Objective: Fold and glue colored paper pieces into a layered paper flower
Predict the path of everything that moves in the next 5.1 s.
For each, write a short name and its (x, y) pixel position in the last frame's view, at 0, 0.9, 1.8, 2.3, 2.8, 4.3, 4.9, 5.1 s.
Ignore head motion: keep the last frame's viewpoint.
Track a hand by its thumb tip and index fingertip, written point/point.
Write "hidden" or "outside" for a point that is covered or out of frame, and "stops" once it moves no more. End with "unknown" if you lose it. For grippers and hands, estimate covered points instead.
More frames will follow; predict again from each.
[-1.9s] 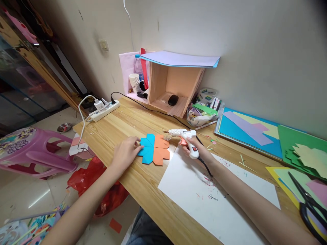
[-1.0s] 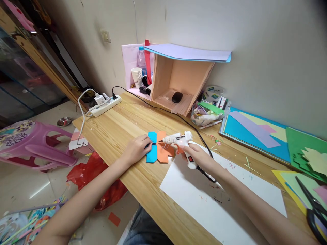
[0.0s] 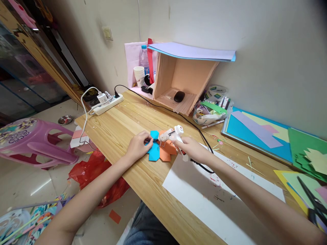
white hot glue gun: (175, 135) (181, 136) (194, 125) (170, 117) stops
blue and orange paper flower: (159, 146) (159, 144) (159, 144) (154, 146) (222, 151) (266, 196) (265, 199) (264, 198)
left hand: (153, 140)/(153, 143) (158, 141)/(155, 142) (154, 141)/(148, 134) (152, 142)/(150, 136) (217, 149)/(208, 145) (275, 200)/(249, 191) (265, 179)/(252, 180) (253, 163)/(245, 164)
right hand: (172, 140)/(181, 152) (179, 141)/(183, 152) (189, 131)/(193, 142) (169, 123)/(171, 125) unknown

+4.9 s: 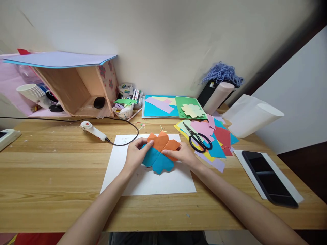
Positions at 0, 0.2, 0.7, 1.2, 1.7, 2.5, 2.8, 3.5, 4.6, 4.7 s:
blue and orange paper flower: (160, 152) (160, 152) (173, 141) (160, 145) (161, 148) (159, 154) (159, 153) (160, 153) (163, 147) (163, 146)
left hand: (153, 141)/(152, 145) (144, 135)/(147, 137) (128, 130)/(133, 133) (153, 143)/(153, 150) (152, 143)/(153, 143) (149, 149)/(147, 152) (146, 144)/(146, 139) (147, 144)/(148, 145) (140, 136)/(139, 139) (134, 134)/(132, 136)
right hand: (163, 151)/(163, 149) (164, 151)/(163, 149) (181, 144)/(178, 142) (173, 152)/(164, 153) (166, 145)/(164, 142) (163, 151)/(162, 149) (164, 148)/(164, 148) (164, 149)/(165, 148) (169, 143)/(168, 143) (170, 142)/(169, 141)

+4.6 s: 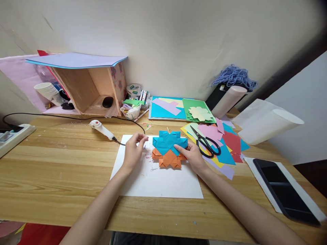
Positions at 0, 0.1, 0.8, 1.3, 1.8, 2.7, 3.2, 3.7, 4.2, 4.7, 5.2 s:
blue and orange paper flower: (170, 149) (170, 148) (175, 143) (175, 142) (174, 144) (131, 135) (158, 131) (147, 135) (137, 136) (142, 136) (145, 131)
left hand: (147, 137)/(146, 140) (141, 134)/(140, 136) (144, 136)/(142, 133) (143, 121)/(138, 119) (131, 100)/(130, 95) (123, 133)/(128, 135) (156, 132)/(154, 131) (148, 137)/(147, 134) (138, 143)/(137, 137) (144, 143)/(143, 136) (142, 141)/(141, 136)
right hand: (176, 146)/(175, 145) (177, 145)/(176, 144) (183, 140)/(179, 137) (182, 139)/(179, 135) (182, 139)/(178, 137) (172, 123)/(170, 128) (166, 127)/(164, 120) (147, 139)/(140, 133) (140, 141)/(130, 138) (138, 135)/(137, 138) (153, 115)/(155, 115)

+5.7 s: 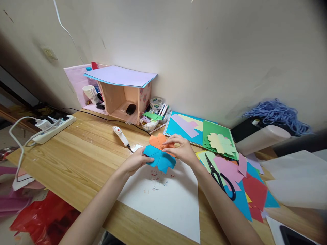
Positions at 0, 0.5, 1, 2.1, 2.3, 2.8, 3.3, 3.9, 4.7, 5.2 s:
white hot glue gun: (119, 133) (119, 133) (119, 133) (119, 133) (119, 133) (119, 133) (119, 133) (128, 134) (132, 142) (130, 142)
blue and orange paper flower: (160, 152) (161, 150) (161, 149) (153, 151) (146, 153) (110, 159) (94, 148) (99, 148) (93, 145) (97, 144)
left hand: (156, 161)/(156, 154) (157, 158)/(157, 152) (157, 158)/(157, 151) (148, 159)/(148, 152) (141, 161)/(142, 154) (103, 167)/(107, 162) (82, 151)/(89, 150) (94, 149)/(96, 149) (85, 149)/(88, 148) (92, 150)/(94, 145)
right hand: (163, 150)/(164, 146) (170, 140)/(169, 142) (165, 146)/(163, 147) (173, 140)/(174, 139) (168, 130)/(168, 130) (145, 111)/(145, 113) (128, 139)/(129, 136) (123, 145)/(126, 144) (126, 151)/(127, 151) (126, 152)/(128, 156)

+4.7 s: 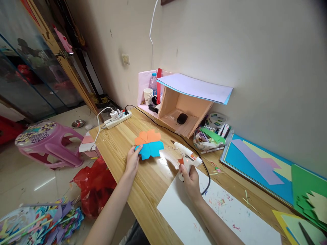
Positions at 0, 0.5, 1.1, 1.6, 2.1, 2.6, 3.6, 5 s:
white hot glue gun: (188, 156) (186, 156) (179, 157) (176, 158) (176, 159) (176, 159) (173, 161) (176, 159)
blue and orange paper flower: (149, 144) (152, 144) (158, 150) (158, 151) (157, 151) stops
left hand: (143, 146)/(143, 145) (149, 149)/(148, 144) (151, 149)/(149, 155) (152, 149)/(151, 154) (152, 149)/(151, 155) (152, 149)/(150, 155) (149, 147)/(148, 152) (150, 148)/(149, 153)
right hand: (182, 165)/(179, 163) (181, 165)/(180, 169) (176, 167)/(176, 173) (172, 168)/(170, 167) (172, 168)/(173, 172) (172, 169)/(176, 176) (171, 170)/(172, 174) (173, 169)/(172, 174)

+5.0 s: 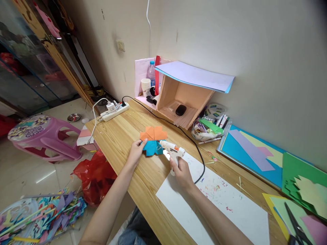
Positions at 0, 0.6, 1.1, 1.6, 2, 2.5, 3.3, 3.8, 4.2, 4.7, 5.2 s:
white hot glue gun: (175, 150) (180, 147) (170, 136) (161, 128) stops
blue and orange paper flower: (154, 141) (151, 139) (152, 146) (224, 163) (251, 183) (251, 186) (239, 178) (231, 170) (229, 168) (230, 165) (225, 167)
pale yellow and green paper flower: (312, 192) (312, 192) (312, 192) (312, 192) (307, 187) (300, 186) outside (246, 189) (239, 185) (231, 184) (227, 178)
left hand: (148, 139)/(147, 145) (144, 138)/(143, 144) (143, 149)/(145, 145) (217, 160)/(214, 158) (244, 176)/(236, 180) (245, 181)/(237, 182) (234, 171)/(219, 173) (226, 165)/(214, 169) (222, 162)/(216, 167) (228, 166)/(221, 169) (231, 172)/(231, 172)

